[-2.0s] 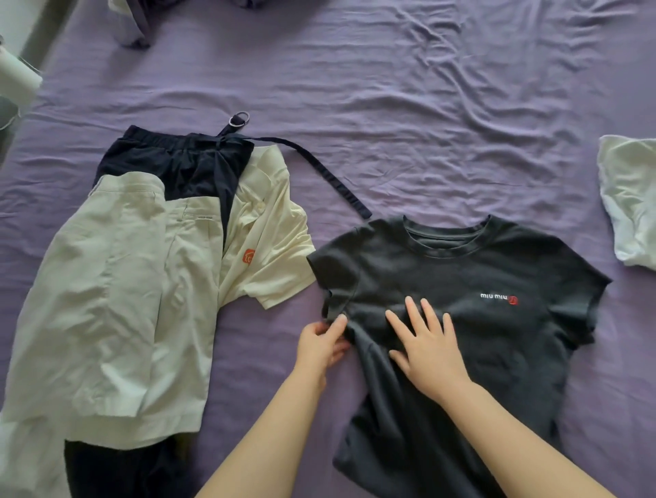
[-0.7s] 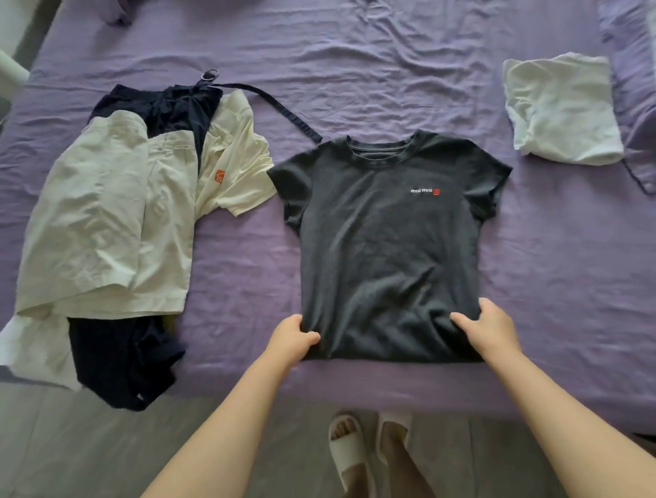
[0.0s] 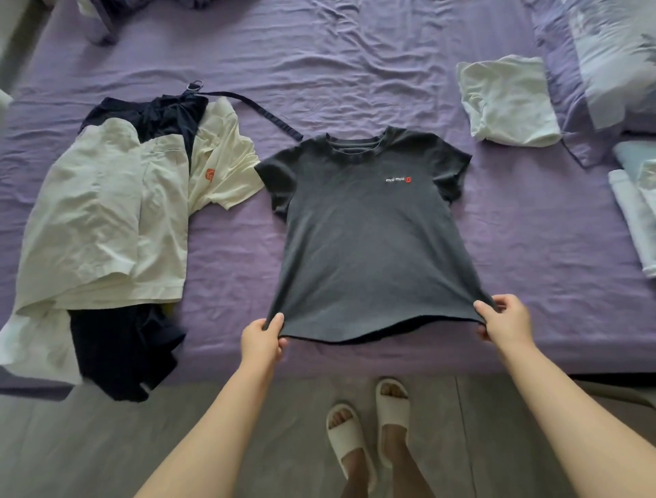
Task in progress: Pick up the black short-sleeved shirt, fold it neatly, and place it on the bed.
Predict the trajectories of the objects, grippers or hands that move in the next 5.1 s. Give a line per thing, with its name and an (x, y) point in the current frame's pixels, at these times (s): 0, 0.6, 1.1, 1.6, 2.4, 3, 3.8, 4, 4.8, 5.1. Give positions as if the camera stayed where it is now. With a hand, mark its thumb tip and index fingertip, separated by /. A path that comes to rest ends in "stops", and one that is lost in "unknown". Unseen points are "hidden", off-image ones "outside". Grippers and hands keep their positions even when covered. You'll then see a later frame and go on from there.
black short-sleeved shirt: (371, 238) (371, 243) (371, 243) (364, 227) (366, 224) (362, 206) (358, 202) (363, 213) (371, 229) (370, 229)
left hand: (279, 316)/(279, 332) (287, 319)/(271, 313) (382, 239)/(384, 237) (425, 175)/(429, 175) (343, 173)/(339, 174) (280, 160)/(273, 151) (290, 160)/(280, 164) (305, 180)/(297, 172) (294, 266)/(281, 268) (295, 305)/(292, 318)
right hand: (477, 302)/(484, 303) (465, 312)/(473, 302) (458, 227)/(463, 222) (439, 167)/(456, 170) (404, 171)/(398, 152) (298, 182)/(300, 158) (303, 208)/(312, 177) (317, 230)/(326, 196) (336, 276)/(335, 245) (331, 309)/(328, 279)

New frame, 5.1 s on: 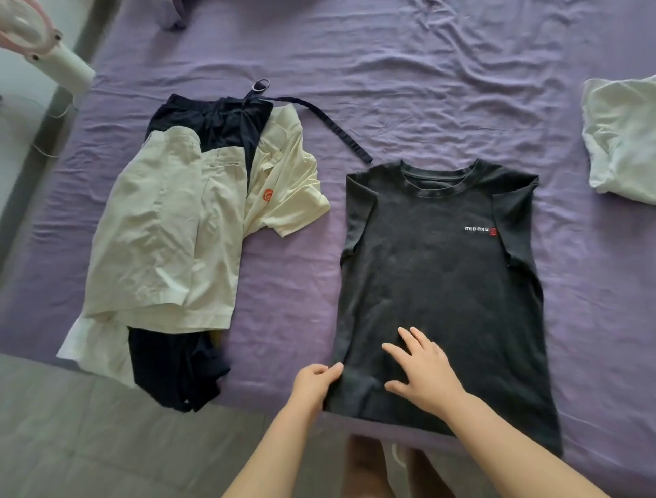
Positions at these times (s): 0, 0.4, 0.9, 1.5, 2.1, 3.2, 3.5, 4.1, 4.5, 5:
black short-sleeved shirt: (441, 298) (447, 293) (436, 247) (423, 232) (426, 231) (427, 231) (415, 217) (385, 219) (388, 227) (444, 212)
left hand: (343, 366)/(338, 382) (343, 316)/(349, 328) (334, 237)/(337, 240) (358, 183)/(361, 189) (460, 212)/(462, 210) (472, 209)/(466, 198) (432, 182)/(444, 187) (344, 204)/(349, 209) (367, 210)/(343, 216) (416, 169)/(415, 179)
right hand: (382, 380)/(382, 339) (411, 378)/(400, 360) (462, 240)/(461, 236) (444, 193)/(455, 182) (496, 206)/(492, 200) (509, 218)/(519, 202) (446, 210)/(464, 165) (353, 226)/(363, 196) (412, 225)/(439, 212) (479, 199)/(469, 187)

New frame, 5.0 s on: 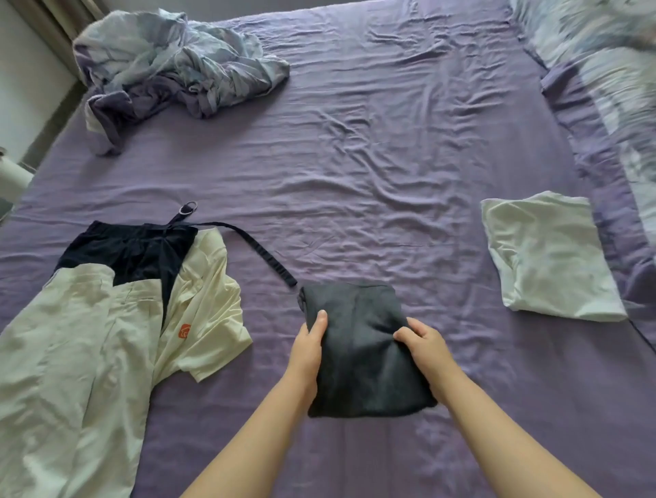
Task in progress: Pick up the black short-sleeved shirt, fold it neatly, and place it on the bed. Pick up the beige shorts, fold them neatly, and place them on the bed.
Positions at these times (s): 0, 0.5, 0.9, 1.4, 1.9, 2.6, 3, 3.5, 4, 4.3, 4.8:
black short-sleeved shirt: (364, 349) (557, 280) (583, 239) (552, 256) (542, 255) stops
beige shorts: (77, 385) (77, 385) (77, 385) (77, 385) (77, 385) (77, 385) (77, 385) (77, 385) (77, 385) (77, 385) (130, 348)
left hand: (326, 310)/(331, 314) (518, 253)/(521, 250) (561, 210)/(543, 206) (531, 272)/(522, 245) (527, 330)/(502, 311) outside outside outside outside outside/(10, 337) (27, 312)/(41, 301)
right hand: (394, 338)/(380, 329) (595, 265)/(589, 235) (624, 234)/(630, 210) (596, 304)/(592, 279) (591, 327)/(574, 300) outside outside outside (12, 404)/(38, 388) (56, 323)/(79, 313) (77, 274)/(86, 253)

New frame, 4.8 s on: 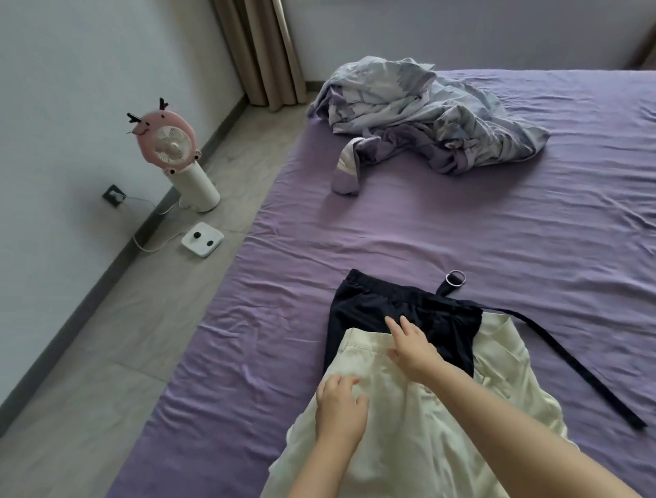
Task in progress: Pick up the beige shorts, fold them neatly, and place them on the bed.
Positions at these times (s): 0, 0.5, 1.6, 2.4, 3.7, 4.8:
beige shorts: (395, 431) (416, 469) hidden hidden hidden hidden
left hand: (359, 388)/(356, 371) (408, 372)/(403, 387) unknown
right hand: (391, 347)/(388, 320) (392, 369)/(394, 371) unknown

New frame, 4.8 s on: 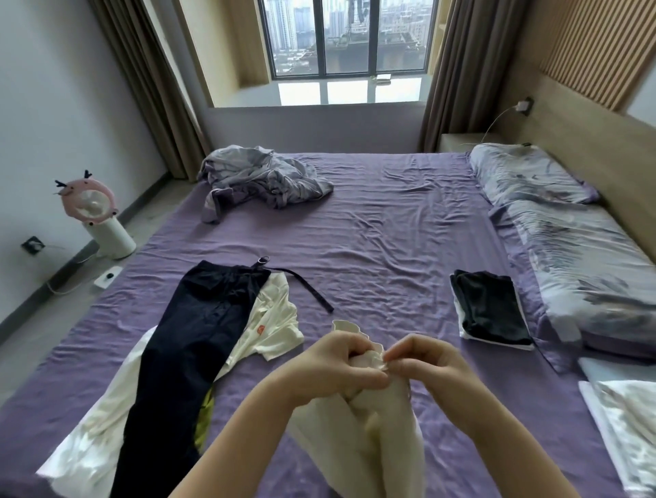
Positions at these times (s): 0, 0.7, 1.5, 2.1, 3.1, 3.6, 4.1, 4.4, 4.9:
beige shorts: (364, 421) (334, 359) (357, 300) (356, 276) (346, 244) (359, 251) (348, 242) (339, 234) (316, 232)
left hand: (389, 377)/(363, 371) (303, 319)/(281, 304) (278, 246)/(268, 242) (282, 202)/(273, 189) (279, 145)/(272, 157) (260, 120)/(257, 142) (264, 117)/(268, 143) (305, 135)/(298, 148) (343, 153)/(343, 142)
right hand: (387, 368)/(383, 362) (383, 278)/(399, 292) (425, 221)/(452, 228) (436, 191)/(453, 193) (435, 175)/(470, 178) (455, 175)/(450, 172) (441, 153)/(443, 162) (392, 155)/(400, 148) (348, 169)/(330, 140)

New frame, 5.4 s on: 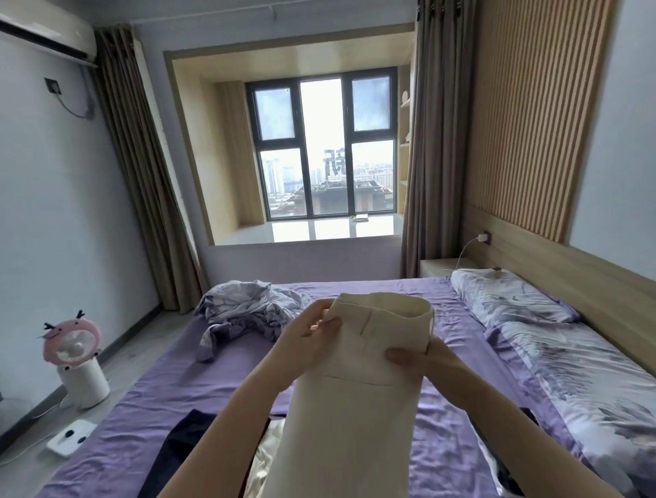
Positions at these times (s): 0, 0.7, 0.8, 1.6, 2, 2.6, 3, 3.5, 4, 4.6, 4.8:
beige shorts: (354, 406) outside outside outside outside outside outside outside stops
left hand: (337, 320)/(348, 309) (362, 491)/outside outside (363, 484)/(364, 486) outside outside outside outside outside outside outside
right hand: (384, 357)/(381, 334) (420, 483)/(428, 492) (426, 497)/outside (416, 488)/(418, 481) outside outside outside outside outside outside outside

